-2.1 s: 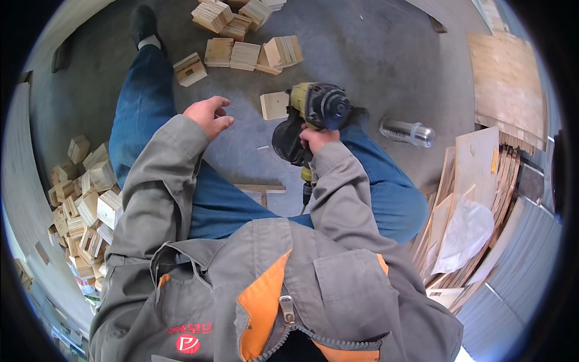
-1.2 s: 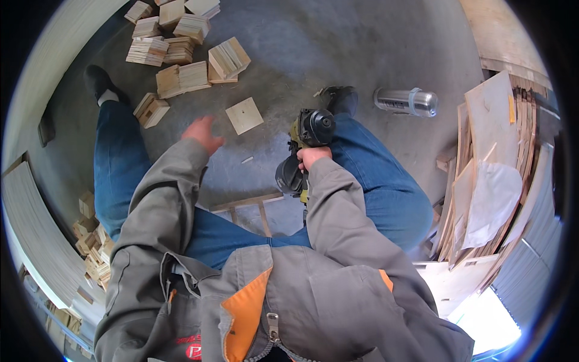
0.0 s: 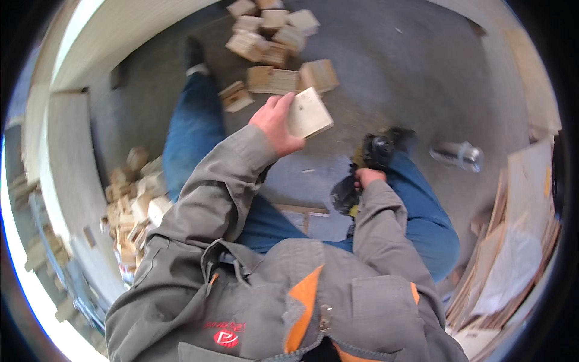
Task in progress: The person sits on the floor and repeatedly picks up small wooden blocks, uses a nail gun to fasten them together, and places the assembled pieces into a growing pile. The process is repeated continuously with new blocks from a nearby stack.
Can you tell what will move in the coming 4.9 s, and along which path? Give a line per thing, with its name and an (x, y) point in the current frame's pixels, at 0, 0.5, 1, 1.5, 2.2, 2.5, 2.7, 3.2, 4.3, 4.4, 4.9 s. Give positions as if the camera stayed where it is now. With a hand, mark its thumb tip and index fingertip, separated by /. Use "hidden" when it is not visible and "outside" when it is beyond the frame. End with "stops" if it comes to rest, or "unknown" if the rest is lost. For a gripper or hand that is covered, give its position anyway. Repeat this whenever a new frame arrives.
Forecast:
pale layered plywood block: (308, 113) (142, 193) hidden hidden hidden hidden hidden hidden hidden hidden hidden
tan layered plywood block: (319, 75) (319, 75) (319, 75) (319, 75) (319, 75) (319, 75) (323, 76) (332, 121) (319, 123) stops
left hand: (299, 138)/(292, 94) (151, 208)/(125, 189) (115, 289)/(101, 297) (176, 165)/(168, 149) (302, 96)/(295, 59) (308, 99)/(292, 62) (313, 95)/(304, 62) (322, 133)/(324, 103) (292, 131)/(284, 109) (290, 138)/(283, 115) (272, 163)/(274, 135)

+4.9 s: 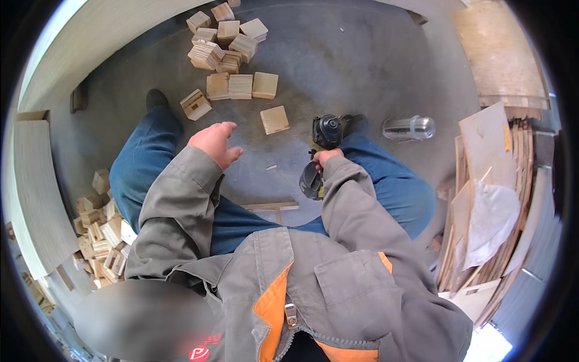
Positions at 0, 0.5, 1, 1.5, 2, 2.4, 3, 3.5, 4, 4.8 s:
black and olive nail gun: (323, 142) (307, 131) (299, 128) (320, 142) (320, 153) (320, 157) (320, 160) (317, 156) (319, 157) (317, 147)
tan layered plywood block: (274, 119) (274, 119) (274, 119) (274, 119) (274, 119) (282, 118) (277, 121) (246, 136) (264, 129) (277, 121)
left hand: (241, 152)/(240, 126) (234, 149)/(226, 125) (233, 155)/(227, 132) (236, 154)/(230, 132) (257, 148)/(252, 129) (278, 137)/(281, 115) (275, 133)/(275, 118) (243, 151)/(233, 135) (265, 137)/(257, 128) (241, 80)/(241, 70)
right hand: (315, 157)/(316, 160) (300, 149)/(302, 148) (294, 146)/(296, 143) (313, 157)/(316, 159) (309, 168)/(312, 171) (310, 170)/(312, 173) (310, 173)/(312, 176) (307, 169)/(309, 171) (310, 171)/(311, 174) (310, 166)/(312, 168)

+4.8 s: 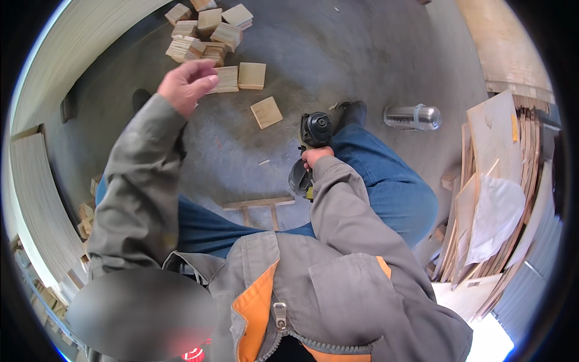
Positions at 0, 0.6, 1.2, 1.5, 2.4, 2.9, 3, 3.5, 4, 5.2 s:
black and olive nail gun: (313, 139) (311, 131) (293, 123) (312, 130) (322, 146) (323, 148) (323, 148) (324, 137) stops
tan layered plywood block: (266, 112) (266, 112) (266, 112) (266, 112) (266, 112) (273, 117) (272, 120) (249, 85) (93, 205) hidden
left hand: (217, 79)/(218, 66) (182, 135)/(179, 110) (182, 138)/(179, 111) (185, 136)/(182, 110) (256, 130)/(250, 103) (266, 132)/(264, 103) (268, 135)/(263, 106) (249, 111)/(229, 81) (101, 222)/(83, 208) (97, 142)/(88, 133)
right hand: (306, 159)/(308, 161) (303, 149)/(305, 147) (290, 144)/(291, 139) (303, 146)/(305, 143) (311, 163)/(312, 166) (311, 163)/(313, 166) (312, 162)/(314, 165) (314, 151)/(316, 150) (315, 143)/(316, 146) (314, 147)/(315, 149)

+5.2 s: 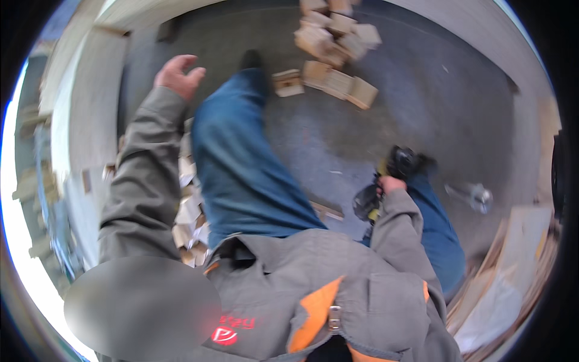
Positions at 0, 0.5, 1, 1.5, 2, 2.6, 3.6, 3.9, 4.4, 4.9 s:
black and olive nail gun: (392, 171) (384, 173) (389, 177) (389, 177) (388, 176) (390, 174) (394, 170) (390, 154) (379, 141) (389, 173)
notched layered plywood block: (288, 83) (288, 83) (294, 83) (292, 109) (352, 128) (359, 122) stops
left hand: (203, 69)/(195, 57) (301, 69)/(299, 47) (286, 95)/(287, 66) (288, 109)/(278, 97) (344, 128)/(339, 128) (332, 112)/(330, 114) (340, 50)/(345, 24) (330, 59)/(336, 33) (325, 66)/(334, 41) (334, 74)/(344, 50)
right hand: (381, 179)/(381, 182) (371, 186)/(372, 189) (376, 186)/(376, 190) (375, 186)/(375, 189) (375, 184)/(375, 190) (375, 184)/(375, 187) (380, 180)/(380, 182) (378, 166)/(380, 165) (369, 156)/(372, 151) (376, 184)/(377, 188)

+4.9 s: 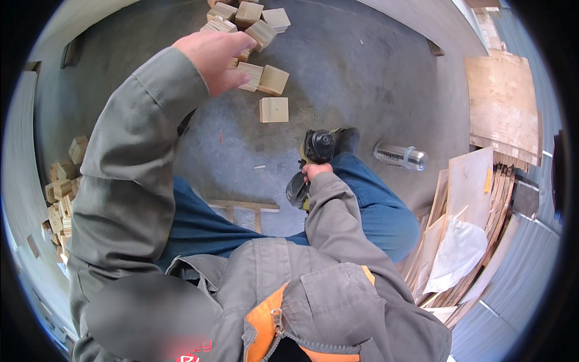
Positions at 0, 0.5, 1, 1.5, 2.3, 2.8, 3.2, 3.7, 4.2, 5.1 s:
black and olive nail gun: (315, 155) (315, 155) (310, 159) (312, 158) (312, 158) (312, 157) (311, 157) (313, 154) (310, 145) (318, 139)
notched layered plywood block: (274, 110) (274, 110) (277, 111) (278, 124) (272, 123) (278, 131) (282, 125) (279, 114) stops
left hand: (240, 74)/(249, 45) (246, 118)/(251, 98) (265, 121)/(270, 98) (267, 129)/(272, 110) (260, 140)/(266, 129) (262, 137)/(273, 126) (268, 138)/(274, 120) (265, 128)/(269, 107) (266, 80)/(267, 56) (220, 74)/(229, 43)
right hand: (304, 169)/(306, 172) (302, 169)/(302, 173) (300, 171)/(301, 176) (302, 171)/(304, 174) (302, 171)/(303, 174) (302, 171)/(303, 175) (300, 171)/(302, 171) (303, 170)/(304, 173) (300, 162)/(301, 165) (306, 152)/(309, 151)

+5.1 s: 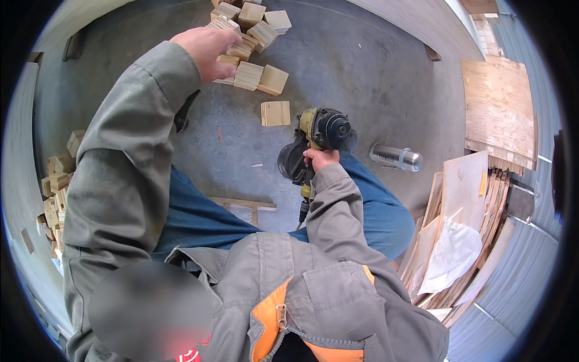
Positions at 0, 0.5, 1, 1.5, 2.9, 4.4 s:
black and olive nail gun: (317, 138) (300, 132) (315, 142) (307, 154) (311, 159) (314, 149)
notched layered plywood block: (275, 113) (275, 113) (275, 113) (275, 113) (276, 123) (66, 293)
left hand: (227, 69)/(237, 40) (224, 74)/(237, 45) (233, 75)/(243, 47) (238, 97)/(246, 75) (264, 136)/(272, 108) (71, 290)/(61, 295)
right hand: (305, 151)/(307, 150) (288, 150)/(290, 143) (300, 155)/(303, 156) (297, 172)/(299, 176) (299, 172)/(299, 175) (309, 156)/(309, 159)

